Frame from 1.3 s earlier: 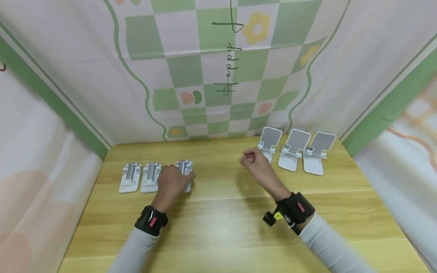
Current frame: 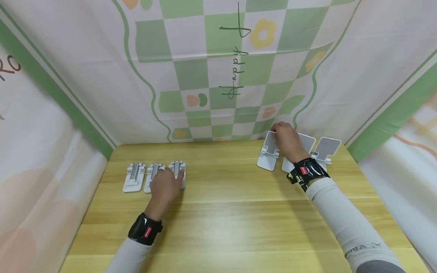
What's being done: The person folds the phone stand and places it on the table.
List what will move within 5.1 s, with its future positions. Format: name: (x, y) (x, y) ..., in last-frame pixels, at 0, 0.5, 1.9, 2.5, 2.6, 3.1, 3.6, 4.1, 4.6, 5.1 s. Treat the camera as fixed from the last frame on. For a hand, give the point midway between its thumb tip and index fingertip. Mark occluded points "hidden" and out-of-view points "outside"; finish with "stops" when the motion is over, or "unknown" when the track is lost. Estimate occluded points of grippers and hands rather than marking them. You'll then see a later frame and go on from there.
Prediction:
white folding phone stand: (269, 151) (267, 152) (228, 189) (228, 186) (228, 187) (227, 187) (224, 187) (213, 181) (212, 179) (216, 180)
left hand: (185, 179) (195, 176) (230, 194) (230, 191) (231, 192) (232, 193) (228, 190) (218, 182) stops
right hand: (282, 133) (278, 134) (234, 169) (233, 175) (233, 173) (233, 169) (230, 165) (226, 177) (223, 185) (234, 172)

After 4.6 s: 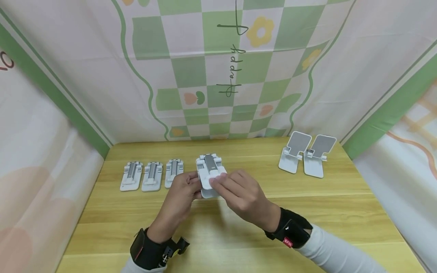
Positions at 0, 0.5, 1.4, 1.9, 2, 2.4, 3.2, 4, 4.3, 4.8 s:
white folding phone stand: (210, 175) (214, 177) (217, 180) (213, 184) (213, 185) (210, 185) (184, 195) (123, 213) (126, 211) (127, 212)
left hand: (213, 178) (213, 180) (217, 179) (213, 181) (212, 179) (217, 182) (190, 192) (128, 214) (132, 213) (132, 212)
right hand: (221, 182) (232, 169) (230, 176) (228, 184) (226, 186) (222, 189) (240, 176) (309, 135) stops

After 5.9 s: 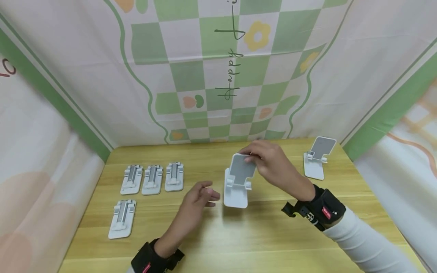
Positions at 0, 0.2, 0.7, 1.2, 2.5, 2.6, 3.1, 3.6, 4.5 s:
white folding phone stand: (238, 181) (238, 186) (231, 188) (227, 183) (224, 186) (224, 186) (215, 182) stops
left hand: (218, 187) (228, 191) (230, 193) (226, 188) (226, 188) (226, 188) (216, 180) (214, 179) (212, 180)
right hand: (251, 157) (244, 161) (237, 162) (233, 172) (232, 160) (231, 162) (224, 179) (221, 191) (230, 176)

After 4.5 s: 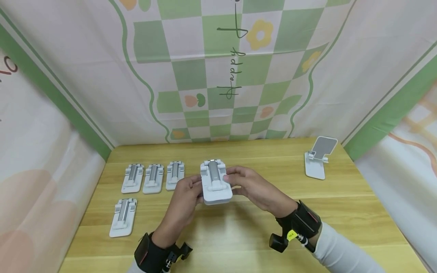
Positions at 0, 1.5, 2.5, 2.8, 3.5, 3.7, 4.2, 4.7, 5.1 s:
white folding phone stand: (216, 181) (214, 184) (173, 198) (157, 202) (152, 207) (152, 207) (152, 209) stops
white folding phone stand: (318, 158) (318, 158) (318, 158) (318, 158) (316, 157) (316, 157) (315, 156) (276, 162) (248, 178)
left hand: (213, 179) (224, 187) (178, 202) (161, 209) (158, 215) (158, 215) (157, 208) (207, 184) (236, 184)
right hand: (231, 176) (228, 185) (265, 163) (297, 143) (331, 140) (334, 140) (332, 137) (289, 140) (254, 154)

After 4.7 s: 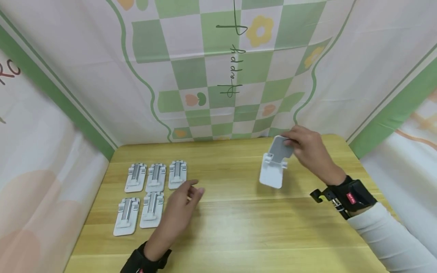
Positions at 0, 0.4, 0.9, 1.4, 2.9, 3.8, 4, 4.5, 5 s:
white folding phone stand: (275, 162) (244, 180) (240, 187) (233, 180) (223, 185) (217, 178) (218, 180) stops
left hand: (208, 184) (237, 183) (239, 194) (233, 188) (225, 185) (215, 178) stops
right hand: (291, 139) (255, 153) (247, 157) (239, 165) (233, 170) (234, 170) (236, 168) (235, 176) (233, 178)

